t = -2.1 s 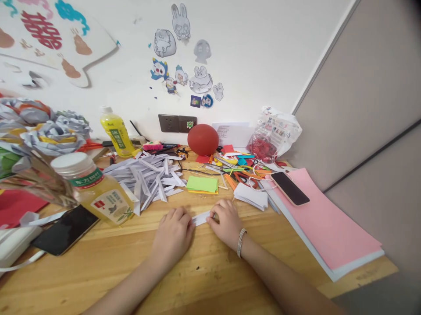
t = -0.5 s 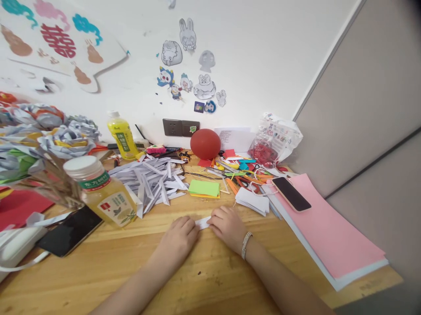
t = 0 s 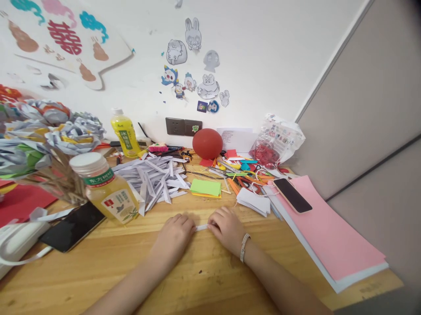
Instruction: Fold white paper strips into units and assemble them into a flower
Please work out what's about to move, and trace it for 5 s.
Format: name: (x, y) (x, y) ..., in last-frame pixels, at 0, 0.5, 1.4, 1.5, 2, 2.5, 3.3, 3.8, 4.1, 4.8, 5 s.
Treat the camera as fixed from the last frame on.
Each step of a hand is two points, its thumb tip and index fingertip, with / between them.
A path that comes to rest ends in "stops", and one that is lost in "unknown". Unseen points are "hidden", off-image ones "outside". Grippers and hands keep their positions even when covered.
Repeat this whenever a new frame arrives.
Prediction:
white paper strip: (201, 227) (202, 227) (206, 228) (197, 222) (204, 227) (208, 217) (203, 234) (201, 220) hidden hidden hidden
left hand: (192, 226)/(191, 233) (192, 227)/(191, 230) (196, 228)/(191, 238) (189, 223)/(184, 234) (198, 231)/(191, 242) (194, 229)/(192, 224) (198, 234)/(195, 246) (187, 222)/(186, 232) (161, 198)/(148, 185) (170, 212)/(168, 200) (170, 212)/(170, 201)
right hand: (208, 224)/(209, 227) (209, 224)/(213, 221) (212, 223)/(216, 233) (224, 210)/(227, 221) (215, 220)/(218, 240) (223, 211)/(222, 231) (207, 232)/(209, 245) (213, 221)/(205, 218) (214, 221)/(210, 201) (252, 200)/(249, 207) (256, 199)/(252, 206)

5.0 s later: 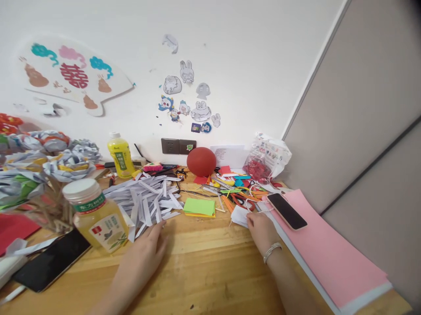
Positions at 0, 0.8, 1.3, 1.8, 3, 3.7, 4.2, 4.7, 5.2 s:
white paper strip: (242, 216) (196, 253) (197, 259) (197, 259) (202, 246) (202, 246) (204, 247) stops
left hand: (163, 236)/(164, 223) (185, 261)/(181, 274) (201, 288)/(200, 289) (199, 288)/(202, 279) (202, 282)/(207, 263) (201, 281)/(207, 261) (200, 280)/(207, 261) (201, 282)/(207, 262) (202, 284)/(207, 263)
right hand: (252, 217)/(248, 224) (204, 260)/(206, 263) (206, 257)/(206, 261) (203, 258)/(203, 255) (210, 246)/(207, 247) (209, 244)/(207, 246) (210, 248)/(212, 239) (224, 249)/(221, 237) (219, 247)/(219, 245)

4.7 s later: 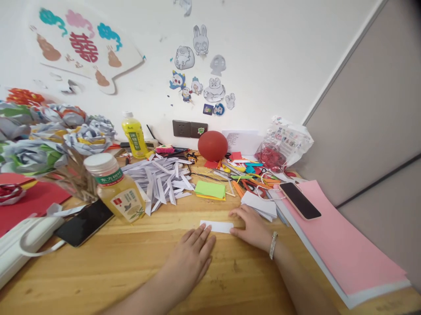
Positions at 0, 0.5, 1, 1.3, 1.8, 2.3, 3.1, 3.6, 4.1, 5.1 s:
white paper strip: (216, 227) (215, 227) (218, 224) (216, 224) (214, 227) (214, 228) (215, 227) (218, 229) (216, 231) (190, 218)
left hand: (210, 255)/(216, 239) (211, 256)/(216, 239) (210, 257)/(214, 235) (210, 258)/(213, 234) (210, 257)/(216, 231) (212, 258)/(216, 234) (205, 254)/(214, 235) (207, 238)/(215, 226) (207, 235)/(213, 229) (206, 234)/(212, 228)
right hand: (233, 229)/(230, 218) (228, 227)/(227, 226) (226, 227)/(226, 226) (222, 227)/(220, 229) (221, 228)/(218, 234) (224, 229)/(220, 228) (227, 233)/(223, 222) (219, 233)/(217, 229) (216, 233)/(217, 233) (210, 229)/(213, 228)

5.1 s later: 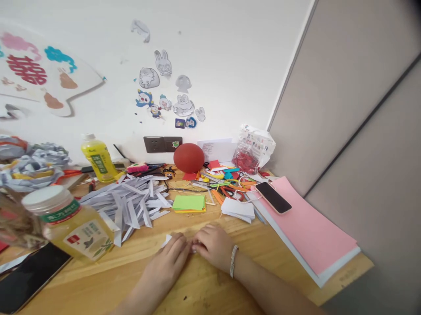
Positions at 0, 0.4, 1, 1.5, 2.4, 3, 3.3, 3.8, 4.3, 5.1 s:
white paper strip: (168, 240) (171, 237) (185, 242) (187, 246) (186, 262) (185, 248) (189, 244) stops
left hand: (186, 254)/(193, 246) (183, 255)/(192, 244) (180, 254)/(192, 245) (182, 253)/(192, 248) (182, 252)/(185, 254) (187, 260)/(185, 265) (188, 260)/(181, 268) (189, 264)/(186, 268) (194, 267)/(187, 266) (193, 259)/(188, 259)
right hand: (192, 247)/(195, 245) (193, 243)/(196, 245) (201, 192)/(206, 198) (197, 233)/(192, 236) (193, 260)/(185, 249) (199, 250)/(189, 254) (197, 256)/(198, 260) (197, 263)/(200, 265) (196, 261)/(200, 262) (196, 260)/(200, 258)

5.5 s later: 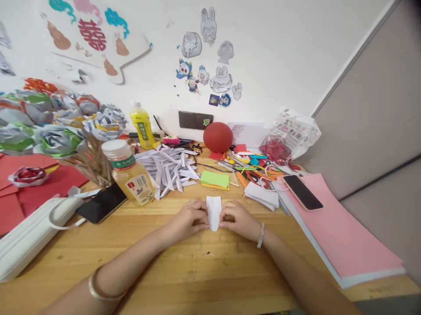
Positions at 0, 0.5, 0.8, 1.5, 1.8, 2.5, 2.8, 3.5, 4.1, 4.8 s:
white paper strip: (214, 212) (213, 210) (213, 209) (212, 208) (212, 208) (212, 208) (212, 208) (212, 210) (215, 222) (214, 212)
left hand: (211, 226)/(209, 228) (213, 219)/(208, 223) (214, 218)/(208, 222) (211, 218)/(207, 220) (213, 217)/(207, 220) (212, 217)/(206, 220) (212, 217)/(206, 218) (205, 211)/(209, 205) (201, 224)/(218, 224) (201, 223)/(214, 224)
right hand: (217, 226)/(221, 224) (217, 220)/(220, 222) (216, 218)/(220, 221) (218, 215)/(220, 218) (218, 215)/(220, 218) (214, 226)/(219, 218) (216, 219)/(219, 216) (215, 224)/(218, 212) (227, 210)/(224, 204) (220, 217)/(219, 222)

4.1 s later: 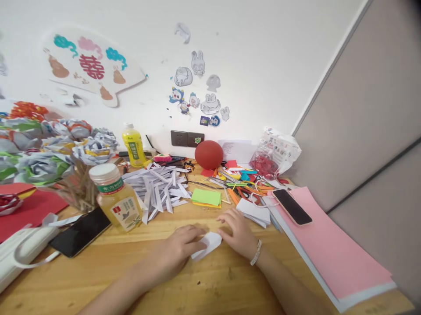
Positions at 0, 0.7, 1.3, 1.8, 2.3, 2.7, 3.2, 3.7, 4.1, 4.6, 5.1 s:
white paper strip: (207, 245) (206, 234) (204, 239) (204, 240) (205, 238) (205, 238) (205, 237) (206, 238) (206, 238) (208, 240) (206, 235)
left hand: (193, 248)/(210, 247) (192, 247)/(206, 248) (198, 248)/(198, 255) (199, 251)/(199, 257) (202, 245)/(200, 249) (203, 246)/(198, 248) (203, 245)/(198, 247) (203, 245)/(198, 246) (203, 246)/(198, 246) (195, 239)/(203, 231) (196, 238)/(193, 244)
right hand: (219, 231)/(216, 224) (213, 239)/(212, 244) (209, 253)/(208, 250) (208, 256)/(210, 252) (208, 248)/(210, 248) (207, 247)/(211, 247) (206, 251)/(210, 247) (208, 251)/(213, 241) (208, 248)/(213, 237) (213, 254)/(210, 237) (213, 245)/(214, 239)

